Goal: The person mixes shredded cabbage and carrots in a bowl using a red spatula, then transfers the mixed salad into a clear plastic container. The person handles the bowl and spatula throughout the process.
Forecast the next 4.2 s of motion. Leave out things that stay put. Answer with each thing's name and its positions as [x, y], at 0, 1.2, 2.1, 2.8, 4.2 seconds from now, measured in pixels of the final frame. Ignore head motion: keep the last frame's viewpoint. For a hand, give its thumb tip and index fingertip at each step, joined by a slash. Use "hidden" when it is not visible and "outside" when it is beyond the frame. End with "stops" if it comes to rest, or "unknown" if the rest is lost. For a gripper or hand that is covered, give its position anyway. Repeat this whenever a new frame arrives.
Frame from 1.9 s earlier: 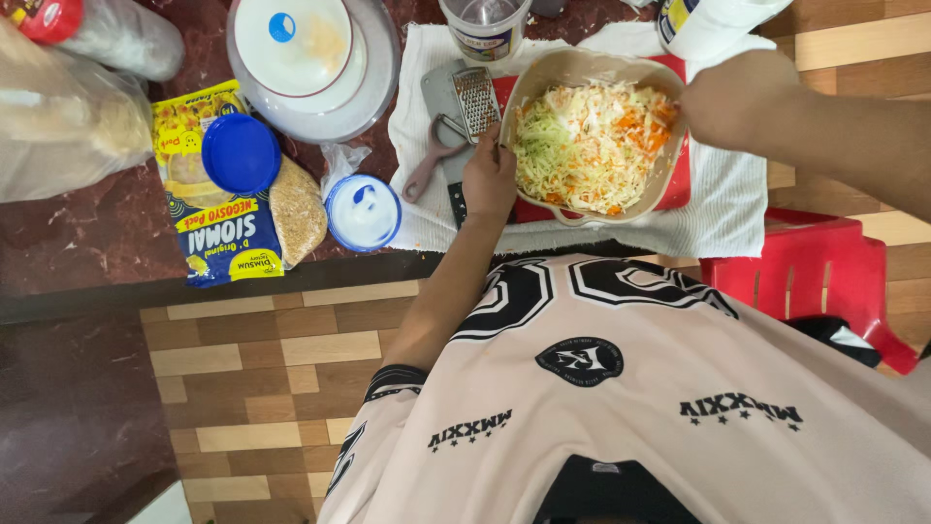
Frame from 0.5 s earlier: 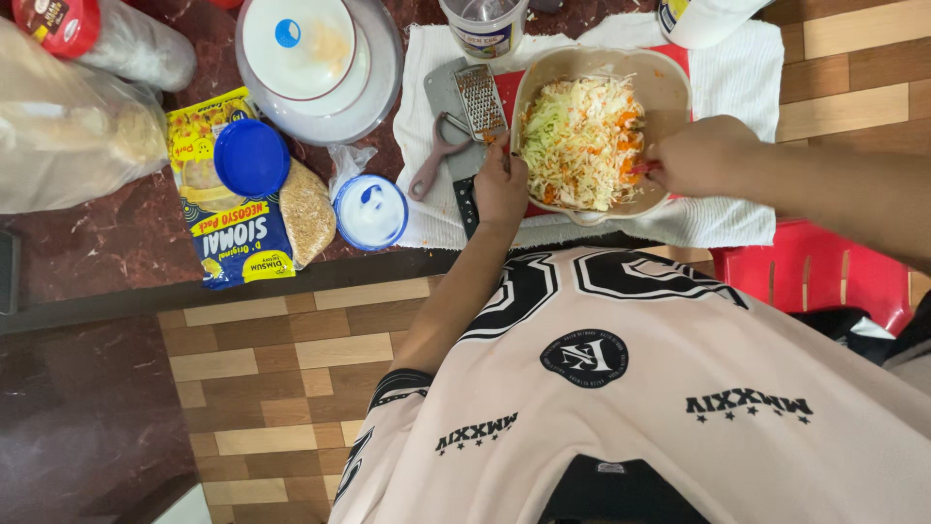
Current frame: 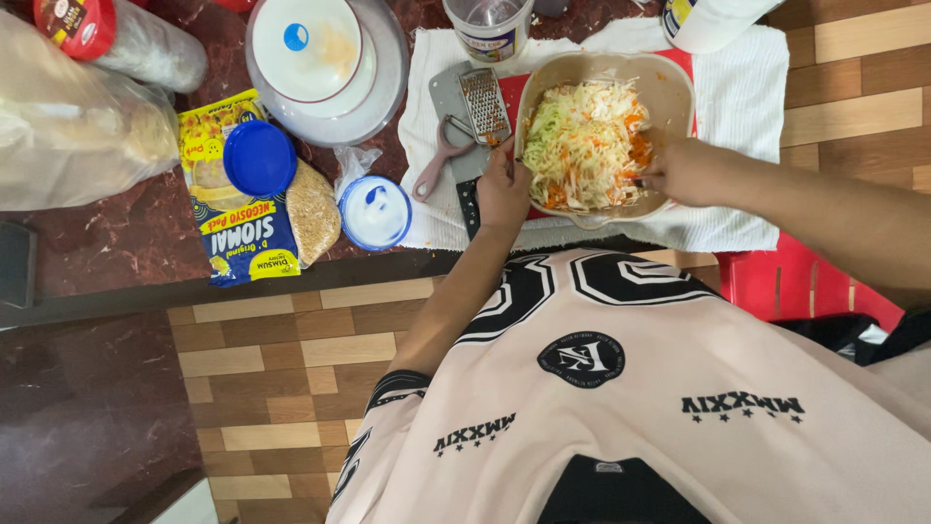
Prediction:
red spatula: [640, 180] [640, 172] hidden [636, 117] hidden
left hand: [521, 163]/[514, 140] [516, 160]/[511, 137] [520, 122]/[528, 97] stops
right hand: [646, 182]/[652, 186] [660, 191]/[650, 162] [578, 69]/[592, 59] [689, 96]/[641, 102] [561, 91]/[571, 83]

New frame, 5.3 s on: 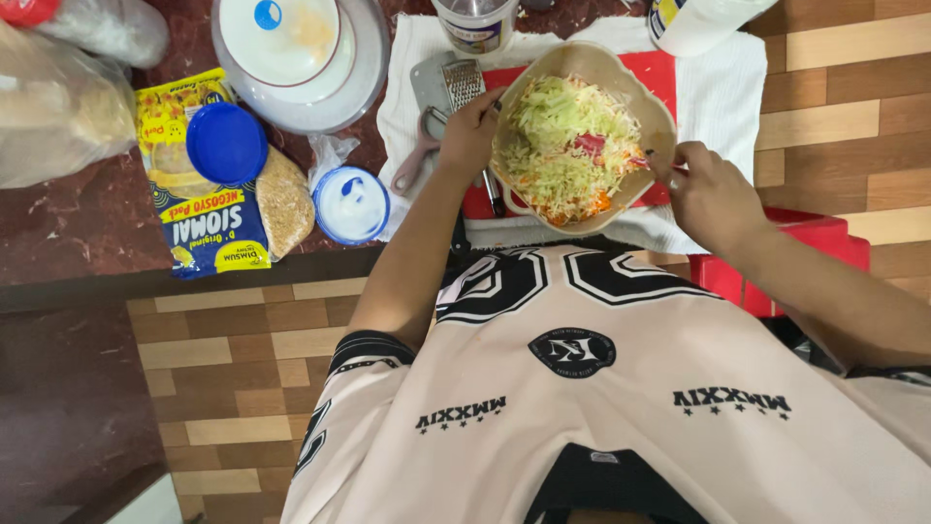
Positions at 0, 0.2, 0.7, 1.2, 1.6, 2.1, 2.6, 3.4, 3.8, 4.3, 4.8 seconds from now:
red spatula: [633, 159] [657, 161] [664, 147] [646, 183] [679, 187] [660, 127] [618, 208] [599, 150] [618, 114] [616, 116] [607, 163]
left hand: [493, 113]/[500, 91] [488, 109]/[495, 90] [487, 113]/[495, 93] [490, 111]/[496, 90] [488, 111]/[494, 94] [490, 110]/[490, 101] [489, 122]/[487, 114] [494, 127]/[496, 122] [488, 120]/[486, 119] stops
right hand: [679, 188]/[655, 162] [714, 196]/[685, 164] [736, 174]/[707, 147] [701, 208]/[703, 204] [745, 201]/[743, 198] [694, 153]/[705, 144] [641, 206]/[651, 216] [645, 153]/[629, 173] [661, 129]/[653, 139] [658, 129]/[675, 126] [660, 164]/[653, 149]

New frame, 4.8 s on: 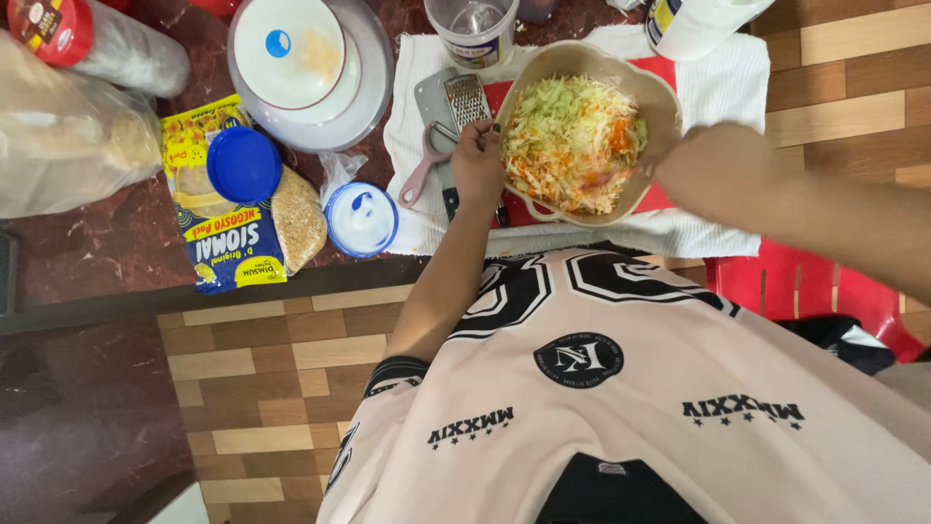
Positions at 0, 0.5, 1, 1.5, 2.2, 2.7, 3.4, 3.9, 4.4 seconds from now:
beige bowl of shredded cabbage and carrots: [586, 132] [590, 136] [588, 139] [593, 157] [592, 149] [595, 147] stops
red spatula: [623, 173] [607, 127] [583, 69] [550, 184] [579, 88] [603, 172] [613, 128] [550, 140] [635, 185]
left hand: [495, 132]/[492, 127] [503, 138]/[503, 136] [497, 120]/[500, 108] [512, 109]/[519, 100] [514, 106]/[516, 97] [516, 104]/[516, 95] stops
right hand: [677, 175]/[670, 159] [654, 126]/[648, 105] [606, 63]/[620, 62] [579, 138]/[578, 139] [608, 96]/[607, 91] [663, 139]/[632, 144] [641, 121]/[640, 114] [601, 120]/[600, 117] [699, 176]/[676, 170]

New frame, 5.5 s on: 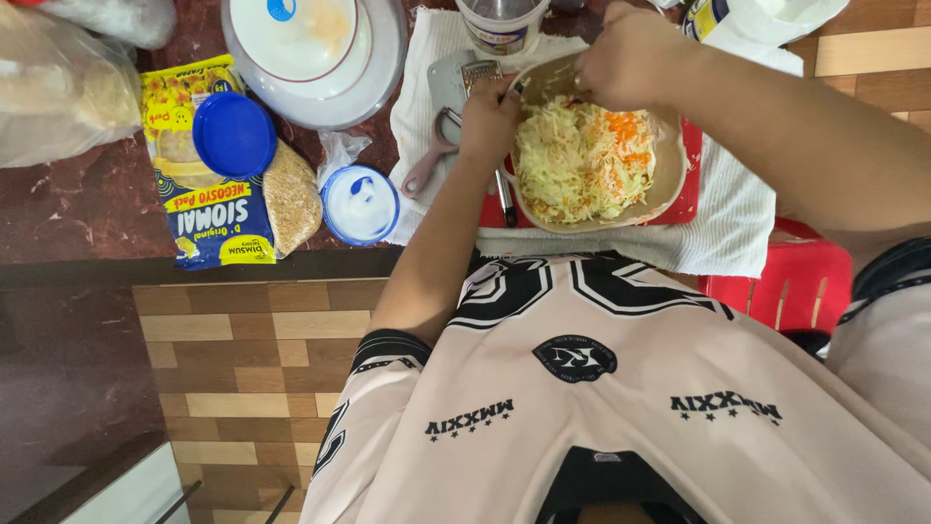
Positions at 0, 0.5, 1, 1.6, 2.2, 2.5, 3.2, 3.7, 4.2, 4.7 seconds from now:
beige bowl of shredded cabbage and carrots: [598, 144] [595, 138] [596, 134] [592, 130] [595, 129] [591, 131] [583, 116] [578, 126] stops
red spatula: [585, 93] [634, 165] [598, 128] [615, 125] [633, 122] [625, 168] hidden hidden [614, 98] hidden
left hand: [513, 94]/[518, 79] [514, 90]/[516, 74] [514, 90]/[517, 80] [505, 142]/[501, 112] [506, 144]/[499, 116] [509, 144]/[504, 117] [484, 93]/[469, 59] [489, 128]/[494, 105] [492, 123]/[496, 102] [492, 117]/[499, 95]
right hand: [600, 99]/[602, 96] [717, 147]/[658, 148] [615, 124]/[625, 109] [564, 187]/[569, 184] [686, 117]/[691, 106] [643, 175]/[644, 172] [612, 26]/[618, 26] [554, 119]/[552, 116] [669, 82]/[653, 74] [554, 120]/[562, 121]

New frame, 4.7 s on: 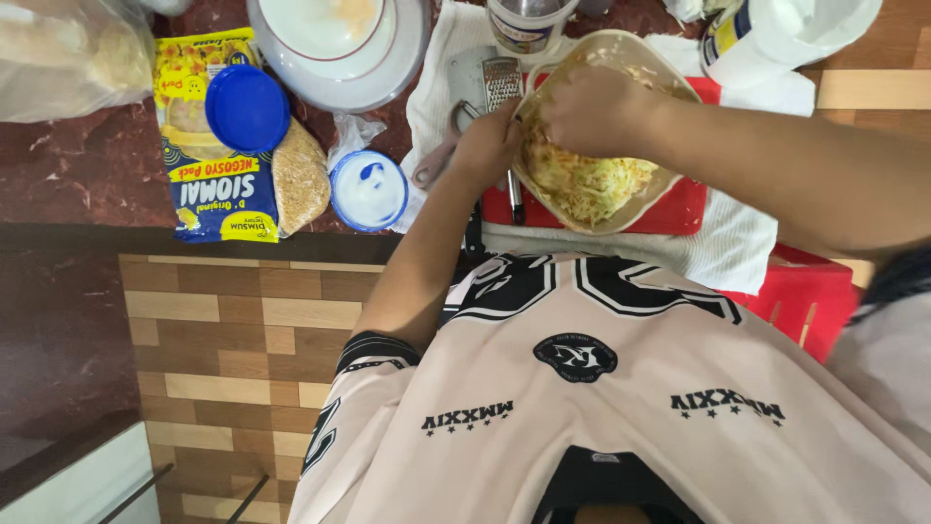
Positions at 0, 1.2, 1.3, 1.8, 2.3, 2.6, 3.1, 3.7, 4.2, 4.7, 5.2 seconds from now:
beige bowl of shredded cabbage and carrots: [605, 135] [609, 146] [611, 140] [604, 147] [612, 140] [614, 142] [613, 135] [641, 156] [658, 166] [630, 158] [622, 159]
red spatula: hidden hidden [651, 202] [618, 209] [623, 164] [644, 138] [666, 164] [701, 205] [701, 205] [701, 205] [706, 163]
left hand: [517, 121]/[525, 99] [513, 149]/[505, 118] [513, 149]/[505, 115] [509, 155]/[504, 120] [519, 159]/[510, 128] [517, 161]/[509, 127] [518, 153]/[508, 118] [532, 165]/[526, 131] [541, 168]/[540, 122] [539, 119]/[536, 85] [533, 108]/[530, 100]
right hand: [579, 129]/[586, 131] [699, 203]/[697, 202] [680, 214]/[678, 211] [640, 215]/[645, 219] [635, 168]/[642, 185] [687, 164]/[673, 162] [646, 204]/[643, 194] [736, 147]/[743, 112] [723, 134]/[734, 101] [685, 206]/[694, 171] [732, 169]/[731, 171]

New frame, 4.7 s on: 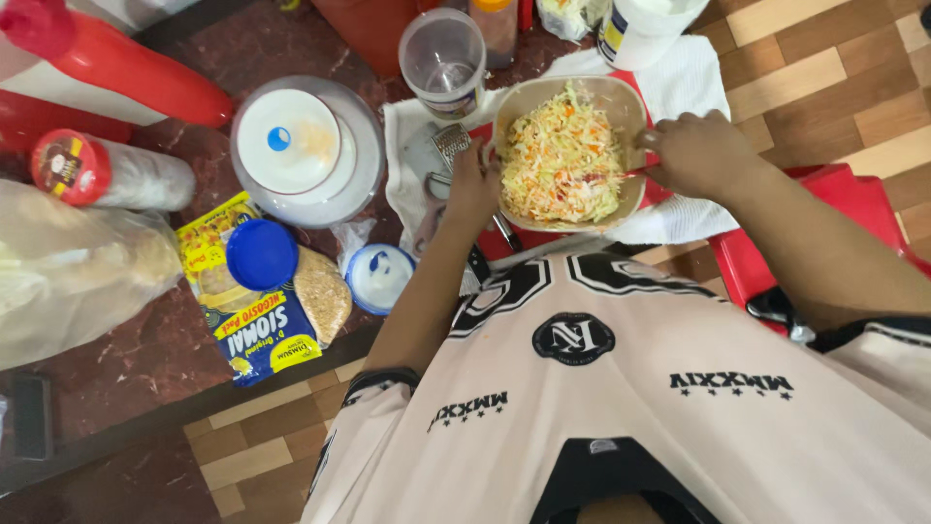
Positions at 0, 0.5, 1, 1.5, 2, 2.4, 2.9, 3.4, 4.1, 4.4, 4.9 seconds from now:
beige bowl of shredded cabbage and carrots: [569, 153] [564, 156] [558, 147] [556, 149] [552, 152] [544, 147] [547, 144] [547, 144] [552, 148] stops
red spatula: [628, 173] [616, 126] [611, 143] [604, 161] [569, 125] [559, 112] [561, 145] [545, 161] [546, 128] [602, 153] [586, 185]
right hand: [652, 177]/[646, 145] [667, 128]/[671, 130] [586, 139]/[583, 138] [668, 174]/[638, 163] [597, 140]/[598, 140] [606, 127]/[599, 110] [605, 162]/[577, 154] [585, 171]/[567, 167] [604, 150]/[582, 138] [638, 163]/[651, 153] [612, 217]/[584, 202]

